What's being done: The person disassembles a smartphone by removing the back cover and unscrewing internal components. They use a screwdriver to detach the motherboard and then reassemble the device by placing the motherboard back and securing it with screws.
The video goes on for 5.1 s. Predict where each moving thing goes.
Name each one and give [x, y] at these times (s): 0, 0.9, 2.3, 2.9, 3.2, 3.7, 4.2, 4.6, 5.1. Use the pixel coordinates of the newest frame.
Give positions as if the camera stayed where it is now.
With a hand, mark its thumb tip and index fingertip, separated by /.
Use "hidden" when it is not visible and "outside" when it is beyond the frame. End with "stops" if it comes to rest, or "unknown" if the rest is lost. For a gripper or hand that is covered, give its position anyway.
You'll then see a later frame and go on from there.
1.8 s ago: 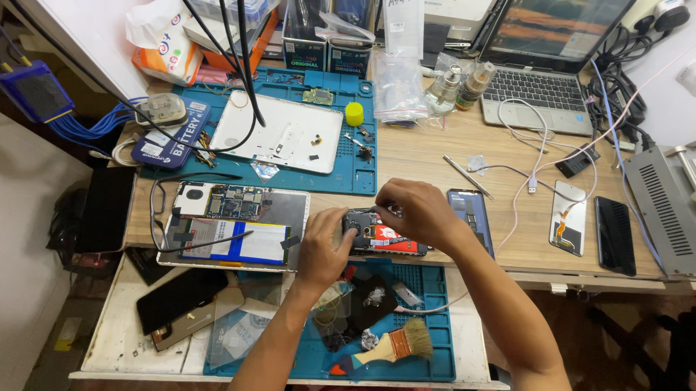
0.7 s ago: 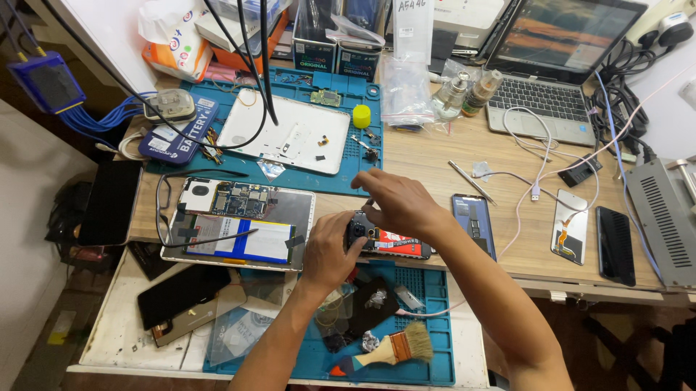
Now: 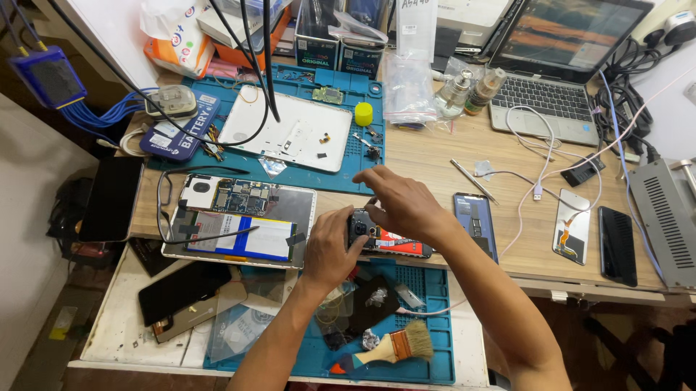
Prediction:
small precision screwdriver: [372, 202] [376, 202] [377, 210] [368, 212] [356, 209] [352, 205] [357, 205] [361, 205] [362, 208]
right hand: [372, 213]/[359, 187] [376, 211]/[363, 190] [383, 219]/[381, 213] [376, 221]/[371, 217] [363, 218]/[362, 216] [361, 211]/[357, 205] [356, 214]/[354, 196] [362, 218]/[350, 194] [361, 221]/[349, 193]

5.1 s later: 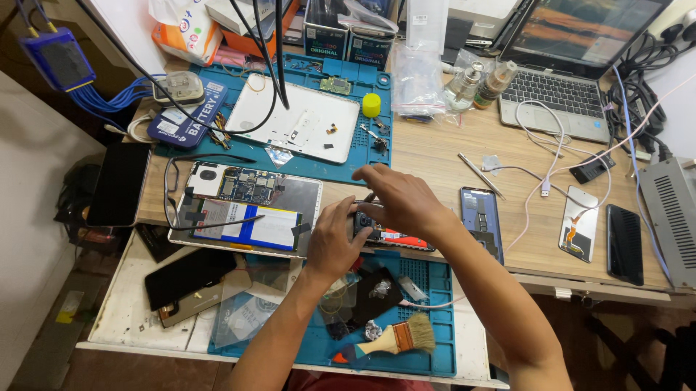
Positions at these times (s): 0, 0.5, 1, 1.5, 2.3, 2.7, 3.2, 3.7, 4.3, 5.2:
left hand: [370, 235]/[355, 203] [369, 234]/[356, 203] [370, 234]/[355, 203] [361, 220]/[360, 222] [359, 224]/[355, 228] stops
right hand: [368, 212]/[356, 184] [369, 208]/[364, 184] [376, 209]/[371, 192] [384, 213]/[382, 206] [384, 212]/[381, 208] [381, 216]/[376, 213] [383, 215]/[379, 211] [374, 205]/[371, 199] [374, 219]/[362, 185] [377, 214]/[366, 193]

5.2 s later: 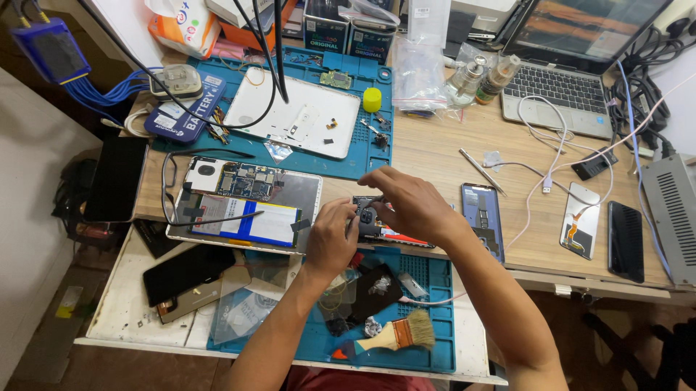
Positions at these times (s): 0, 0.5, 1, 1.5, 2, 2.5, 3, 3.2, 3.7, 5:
right hand: [378, 210]/[366, 189] [375, 209]/[371, 192] [380, 210]/[380, 195] [390, 211]/[389, 207] [385, 213]/[384, 209] [389, 211]/[388, 206] [388, 212]/[390, 210] [388, 214]/[393, 211] [386, 216]/[386, 211] [385, 214]/[370, 192]

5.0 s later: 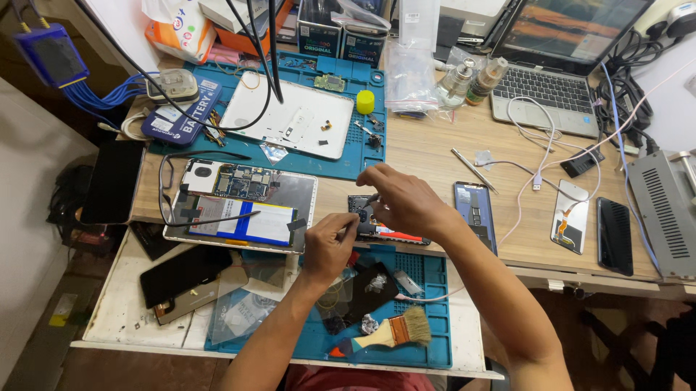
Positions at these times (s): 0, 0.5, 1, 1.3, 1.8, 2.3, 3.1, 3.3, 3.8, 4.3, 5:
small precision screwdriver: [371, 201] [372, 202] [374, 200] [374, 203] [394, 202] [382, 209] [379, 209] [377, 208] [371, 204] [374, 204] [384, 201]
right hand: [379, 211]/[364, 190] [377, 209]/[365, 190] [375, 214]/[368, 190] [378, 208]/[377, 194] [402, 212]/[401, 204] [389, 214]/[388, 210] [386, 214]/[386, 211] [385, 214]/[385, 210] [371, 209]/[368, 193] [375, 206]/[374, 193] [389, 211]/[388, 205]

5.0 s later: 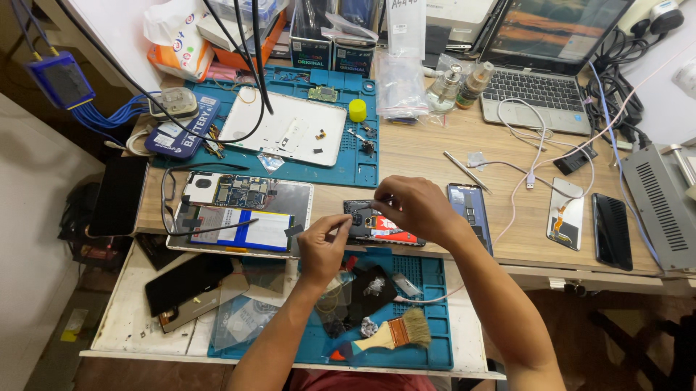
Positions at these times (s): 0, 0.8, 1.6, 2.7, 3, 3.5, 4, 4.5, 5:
small precision screwdriver: [374, 203] [514, 213] [502, 198] [348, 218] hidden hidden hidden hidden [357, 215]
crumpled white tissue: hidden hidden [456, 220] [434, 216] stops
left hand: [350, 225]/[353, 222] [469, 217]/[467, 214] [461, 222]/[454, 208] [345, 245]/[348, 219] [346, 243]/[346, 229] [342, 233]/[335, 197] [336, 242]/[327, 191] [325, 241]/[323, 201] [327, 238]/[332, 207]
right hand: [380, 212]/[378, 206] [512, 218]/[516, 215] [500, 203]/[504, 201] [352, 229]/[346, 217] [346, 214]/[337, 202] [343, 226]/[334, 202] [353, 219]/[339, 202] [348, 232]/[340, 203] [360, 224]/[350, 209]

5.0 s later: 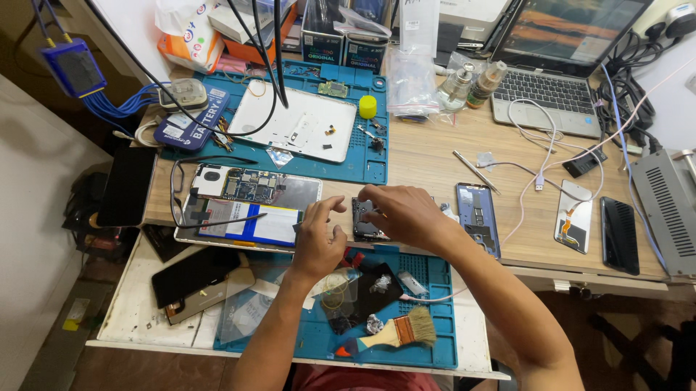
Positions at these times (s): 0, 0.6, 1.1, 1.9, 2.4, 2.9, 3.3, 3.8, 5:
small precision screwdriver: [370, 213] [372, 213] [382, 217] hidden hidden hidden hidden [363, 219] [420, 224]
left hand: [338, 235]/[344, 204] [341, 233]/[346, 208] [350, 223]/[350, 220] [344, 224]/[349, 219] [333, 220]/[340, 210] [335, 226]/[339, 210] [340, 227]/[345, 217] [336, 227]/[342, 213] [351, 220]/[356, 203]
right hand: [373, 222]/[363, 206] [378, 223]/[371, 215] [385, 227]/[382, 220] [366, 229]/[354, 224] [365, 230]/[347, 213] [370, 232]/[350, 215] [370, 225]/[363, 216] [371, 229]/[360, 218] [421, 235]/[417, 229]

